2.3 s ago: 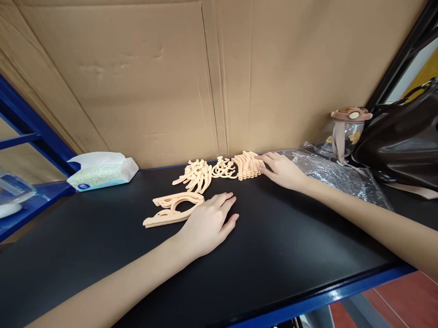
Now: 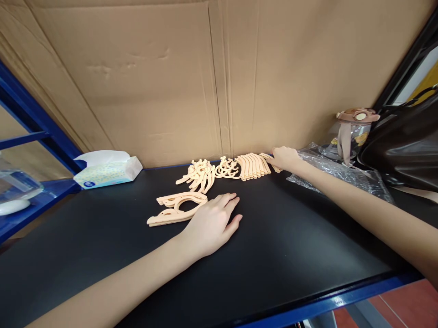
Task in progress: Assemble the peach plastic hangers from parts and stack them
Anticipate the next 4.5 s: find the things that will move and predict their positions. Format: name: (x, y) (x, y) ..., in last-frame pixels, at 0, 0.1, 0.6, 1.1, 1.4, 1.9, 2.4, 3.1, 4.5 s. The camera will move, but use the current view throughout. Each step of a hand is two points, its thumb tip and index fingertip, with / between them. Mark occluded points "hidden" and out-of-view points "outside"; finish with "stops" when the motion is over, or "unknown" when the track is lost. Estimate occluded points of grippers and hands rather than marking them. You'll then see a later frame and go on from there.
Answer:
peach long hanger arm: (272, 161) (272, 161) (267, 138) (248, 189) (245, 191) (246, 191) (245, 191) (246, 191) (239, 188)
peach long hanger arm: (270, 163) (271, 163) (267, 141) (248, 193) (245, 194) (246, 194) (245, 194) (246, 194) (239, 192)
left hand: (239, 215)/(240, 200) (239, 215)/(240, 200) (239, 216)/(239, 200) (241, 215)/(246, 197) (238, 214)/(238, 197) (238, 213)/(237, 196) (238, 214)/(238, 196) (238, 214)/(239, 197) (201, 185)/(194, 190)
right hand: (269, 159)/(273, 159) (270, 160)/(273, 158) (271, 145)/(275, 133) (251, 193)/(247, 186) (251, 194)/(248, 190) stops

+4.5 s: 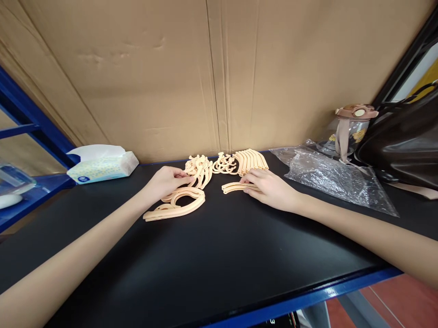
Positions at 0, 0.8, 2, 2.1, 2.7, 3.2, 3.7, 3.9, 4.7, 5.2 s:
peach small curved clip piece: (188, 178) (238, 182) (233, 210) (232, 208) (233, 209) stops
peach small curved clip piece: hidden hidden (181, 173) (181, 173) (187, 163) (228, 172) (240, 187) (239, 188) (239, 206) (235, 207)
left hand: (197, 180)/(191, 185) (228, 189)/(222, 198) (183, 172)/(181, 176) (184, 171)/(181, 176) (190, 162)/(188, 165) (213, 180)/(214, 178) (220, 191)/(222, 189) (218, 190)/(219, 189) (231, 220)/(227, 217) (227, 214)/(235, 213)
right hand: (245, 189)/(243, 186) (249, 175)/(244, 161) (244, 195)/(234, 192) (243, 196)/(235, 194) (242, 192)/(240, 191) (249, 176)/(242, 162) (248, 183)/(243, 175) (248, 186)/(243, 181) (243, 201)/(239, 201) (246, 203)/(238, 201)

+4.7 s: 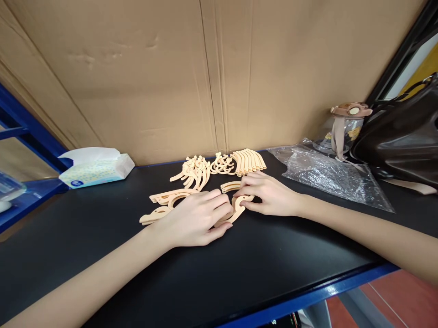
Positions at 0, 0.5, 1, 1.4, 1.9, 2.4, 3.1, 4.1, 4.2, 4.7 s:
peach long hanger arm: (233, 184) (233, 184) (233, 184) (233, 184) (233, 184) (233, 184) (233, 184) (236, 183) (242, 182) (275, 200)
peach long hanger arm: (233, 188) (233, 188) (233, 188) (233, 188) (233, 188) (233, 188) (233, 188) (236, 186) (242, 185) (275, 205)
peach small curved clip piece: (235, 215) (233, 213) (230, 208) (229, 210) (231, 209) (233, 207) (235, 202) (233, 200) (232, 198) (229, 189)
peach small curved clip piece: (237, 208) (233, 209) (230, 205) (229, 207) (231, 206) (233, 204) (235, 200) (233, 197) (232, 195) (229, 186)
peach hanger hook: hidden hidden hidden hidden (228, 160) (231, 180) (241, 215) (248, 189) (252, 189) (269, 196)
left hand: (230, 222)/(226, 219) (225, 216)/(233, 214) (226, 200)/(227, 199) (219, 164)/(218, 168) (223, 161)/(223, 164) (229, 197)/(229, 201) (228, 214)/(229, 217) (223, 213)/(233, 207) (222, 211)/(231, 204) (226, 211)/(227, 191)
right hand: (242, 202)/(237, 202) (244, 204)/(236, 202) (243, 202)/(237, 201) (244, 198)/(238, 197) (245, 194)/(240, 194) (249, 185)/(236, 173) (242, 198)/(234, 194) (253, 183)/(249, 186) (258, 183)/(258, 188) (272, 195)/(287, 196)

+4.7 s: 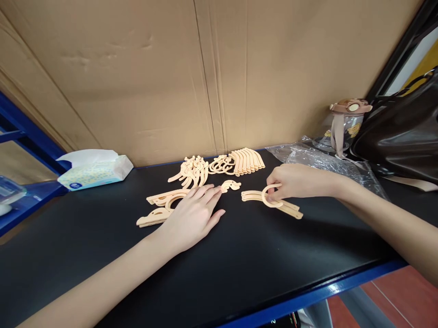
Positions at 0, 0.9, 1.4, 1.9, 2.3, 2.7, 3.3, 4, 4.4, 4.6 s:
peach long hanger arm: (272, 200) (224, 245) (221, 218) (218, 213) (222, 213) (227, 214) (226, 214) (229, 214) (226, 211) (222, 211)
peach long hanger arm: (272, 204) (253, 210) stops
peach hanger hook: (266, 195) (241, 179) (242, 179) (241, 178) (241, 178) (240, 179) (241, 178) stops
left hand: (222, 211)/(224, 191) (231, 220)/(227, 218) (221, 220)/(231, 207) (222, 214)/(233, 203) (228, 214)/(236, 203) (231, 218)/(238, 204) (231, 219)/(239, 200) (231, 216)/(243, 205) (230, 214)/(239, 197) (230, 211)/(233, 199)
right hand: (269, 195)/(285, 196) (238, 185)/(234, 193) (237, 188)/(234, 176) (239, 186)/(235, 172) (239, 188)/(233, 173) (239, 188)/(232, 175) (239, 190)/(238, 183) (237, 191)/(240, 187) (236, 188)/(240, 180) (236, 187)/(234, 172)

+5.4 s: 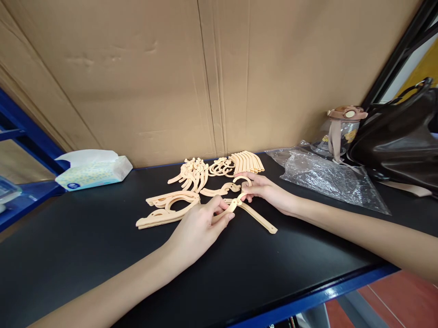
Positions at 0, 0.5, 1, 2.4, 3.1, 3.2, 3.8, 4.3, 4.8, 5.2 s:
peach long hanger arm: (223, 214) (223, 214) (225, 217) (206, 242) (206, 238) (204, 237) stops
peach long hanger arm: (254, 213) (254, 213) (254, 213) (254, 213) (261, 218) (241, 202) (242, 202) (241, 207) (242, 209) (242, 211)
peach hanger hook: (246, 182) (245, 183) (245, 185) (229, 188) (229, 188) (224, 187) (215, 183) (219, 184) (223, 184) (224, 185)
left hand: (232, 214)/(227, 218) (233, 214)/(228, 218) (234, 219)/(230, 221) (231, 214)/(231, 207) (231, 211)/(233, 208) (229, 207)/(232, 205) (227, 202)/(230, 199) (227, 202)/(231, 199) (228, 204)/(233, 202) (232, 207)/(235, 204)
right hand: (240, 190)/(233, 178) (240, 192)/(231, 180) (239, 195)/(230, 180) (237, 199)/(246, 194) (236, 204)/(240, 204) (240, 199)/(242, 203) (241, 198)/(234, 197) (238, 213)/(237, 213) (238, 215)/(237, 208) (236, 216)/(240, 211)

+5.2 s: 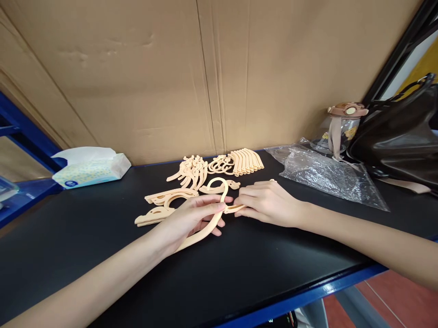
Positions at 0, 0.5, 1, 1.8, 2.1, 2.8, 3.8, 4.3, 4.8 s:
peach long hanger arm: (200, 236) (199, 235) (200, 234) (198, 229) (198, 228) (214, 222) (241, 235) (245, 213) (247, 209)
peach long hanger arm: (241, 208) (238, 211) (239, 212) (246, 208) (246, 203) (239, 194) (246, 199) (240, 198) (242, 195)
peach hanger hook: (222, 182) (221, 182) (222, 180) (232, 193) (235, 193) (235, 197) (239, 204) (247, 202) hidden
left hand: (230, 204)/(234, 201) (230, 206)/(233, 203) (227, 201)/(232, 203) (229, 210)/(220, 234) (233, 221)/(219, 229) (236, 222)/(228, 227) (244, 242)/(247, 219) (230, 220)/(235, 215) (220, 205)/(222, 189)
right hand: (235, 213)/(239, 208) (235, 217)/(238, 211) (234, 216)/(236, 217) (237, 221)/(245, 211) (237, 219)/(247, 203) (236, 217)/(237, 194) (246, 199)/(237, 201) (252, 195)/(242, 198) (248, 193)/(242, 195)

